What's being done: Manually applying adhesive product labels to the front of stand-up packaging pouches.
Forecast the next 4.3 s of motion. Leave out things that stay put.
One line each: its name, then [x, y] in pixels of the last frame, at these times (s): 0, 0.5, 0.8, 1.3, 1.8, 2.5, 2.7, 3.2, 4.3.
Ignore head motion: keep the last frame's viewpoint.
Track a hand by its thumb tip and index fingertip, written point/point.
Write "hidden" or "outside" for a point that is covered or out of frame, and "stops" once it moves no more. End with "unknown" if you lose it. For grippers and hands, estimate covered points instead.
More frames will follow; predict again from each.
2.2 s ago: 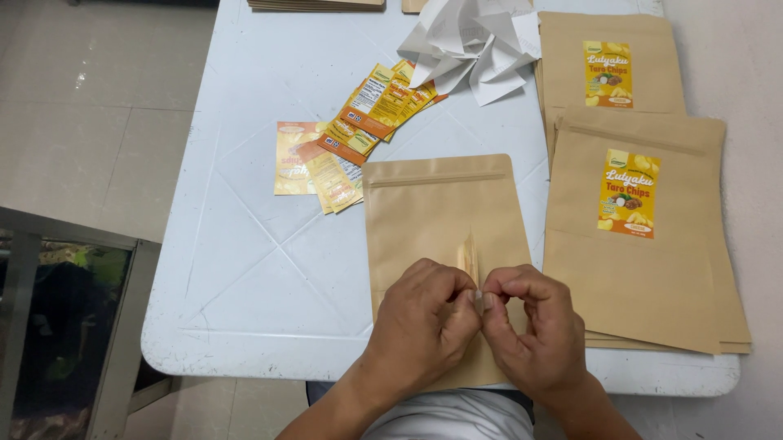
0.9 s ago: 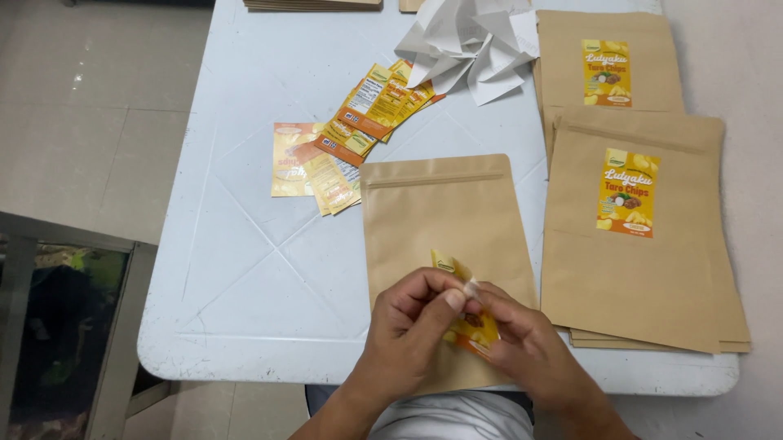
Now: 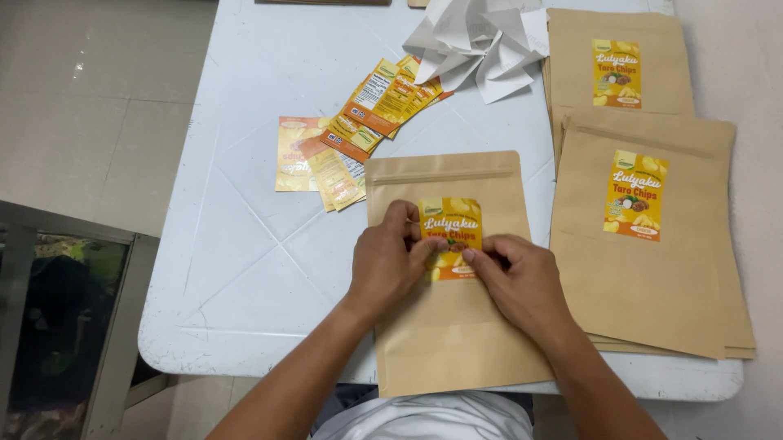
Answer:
yellow taro chips label: [450, 238] [430, 229] [423, 234] [451, 229] [454, 231] [450, 229] stops
left hand: [443, 241]/[415, 222] [421, 239]/[393, 215] [416, 243]/[389, 218] [442, 237]/[428, 230] [446, 259]/[437, 246] [448, 255]/[439, 236] [448, 256]/[441, 236] [443, 255]/[433, 221] [320, 316]/[300, 305]
right hand: [470, 252]/[471, 251] [508, 248]/[527, 228] [513, 281]/[531, 256] [471, 250]/[485, 238] [470, 258]/[488, 245] [473, 258]/[489, 244] [467, 249]/[489, 236] [460, 192]/[483, 187] [412, 257]/[439, 211]

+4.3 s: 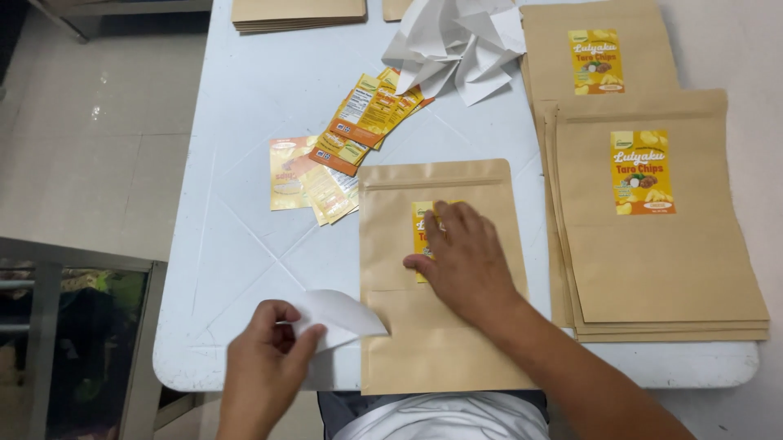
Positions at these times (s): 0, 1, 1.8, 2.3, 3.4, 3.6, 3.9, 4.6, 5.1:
yellow taro chips label: [431, 237] [430, 241] [456, 236] [454, 243] [420, 279] [409, 281] [417, 262] [463, 238] [463, 238]
white label backing paper: [336, 318] [470, 33] stops
kraft stand-up pouch: [440, 279] [437, 269] [463, 269] [463, 275] [448, 305] [427, 311] [427, 294] [552, 353] [552, 353]
left hand: [318, 328]/[299, 320] [351, 158]/[348, 134] [417, 308]/[447, 280] [416, 298]/[448, 279] [325, 260]/[386, 249] [359, 272]/[366, 264] [364, 250]/[335, 213] [492, 271]/[496, 243] [572, 277]/[569, 262]
right hand: [406, 264]/[428, 217] [443, 372]/[433, 338] [443, 424]/[446, 316] [453, 407]/[443, 323] [554, 402]/[527, 384] [478, 425]/[469, 395] [584, 345]/[617, 283] [592, 350]/[625, 294] [638, 319]/[627, 298]

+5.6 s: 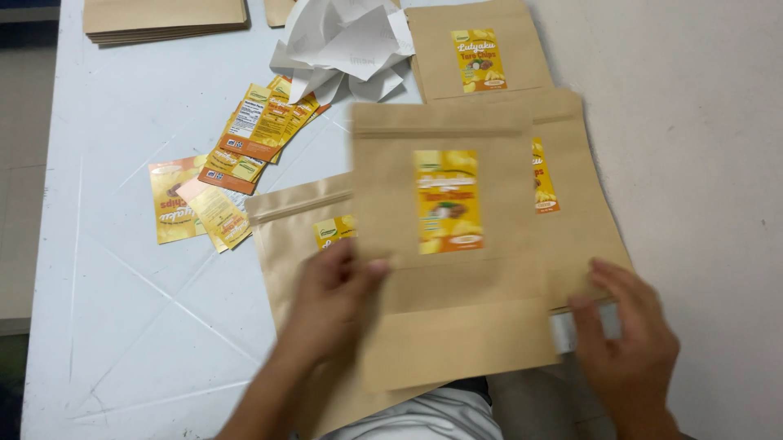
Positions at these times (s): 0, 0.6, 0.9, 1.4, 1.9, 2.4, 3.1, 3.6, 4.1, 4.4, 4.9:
kraft pouch with taro chips label: [450, 242] [339, 286] [339, 286] [339, 286] [339, 286] [339, 286] [339, 286] hidden hidden hidden hidden
kraft pouch with taro chips label: [565, 202] [565, 202] [565, 202] [534, 208] [545, 218] [546, 218] [573, 197] [538, 207] stops
kraft pouch with taro chips label: hidden hidden hidden hidden hidden [495, 238] [345, 276] [358, 285] [323, 294] stops
left hand: [388, 267]/[384, 264] [259, 318]/[238, 293] [362, 309]/[358, 280] [481, 267]/[488, 281] [525, 290]/[537, 278] [500, 283]/[502, 284] [270, 317]/[267, 340] [270, 319]/[278, 300] [267, 300]/[239, 275] [450, 297]/[449, 278] [479, 272]/[473, 257]
right hand: [577, 304]/[588, 281] [490, 325]/[508, 277] [497, 328]/[509, 274] [539, 295]/[529, 272] [516, 323]/[532, 273] [576, 295]/[559, 276] [624, 279]/[622, 255] [305, 429]/[303, 388] [512, 334]/[522, 269] [512, 328]/[526, 278] [493, 334]/[517, 281]

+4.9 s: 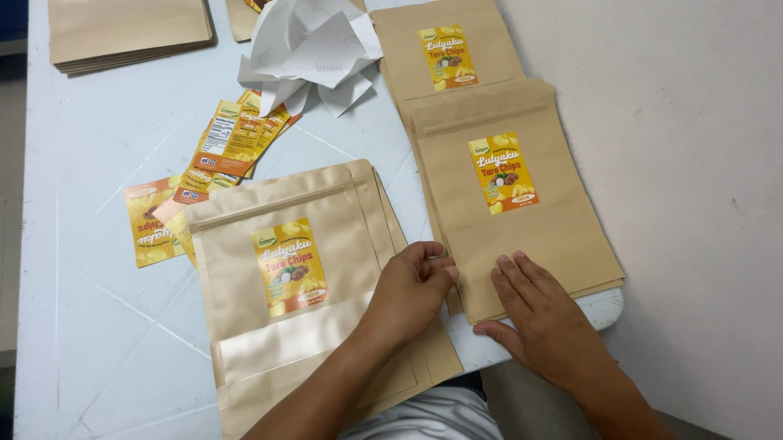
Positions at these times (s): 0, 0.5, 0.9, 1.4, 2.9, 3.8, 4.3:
kraft pouch with taro chips label: [514, 202] [517, 203] [506, 223] [501, 227] [539, 205] [564, 213] [663, 183]
left hand: [453, 270]/[448, 255] [456, 250]/[459, 257] [461, 272]/[476, 271] [483, 285]/[486, 269] [530, 257]/[534, 236] [475, 255]/[484, 228] [460, 255]/[429, 253]
right hand: [474, 331]/[493, 275] [525, 304]/[516, 279] [489, 335]/[491, 287] [489, 315]/[497, 270] [544, 288]/[553, 247] [606, 272]/[601, 230] [743, 261]/[764, 222]

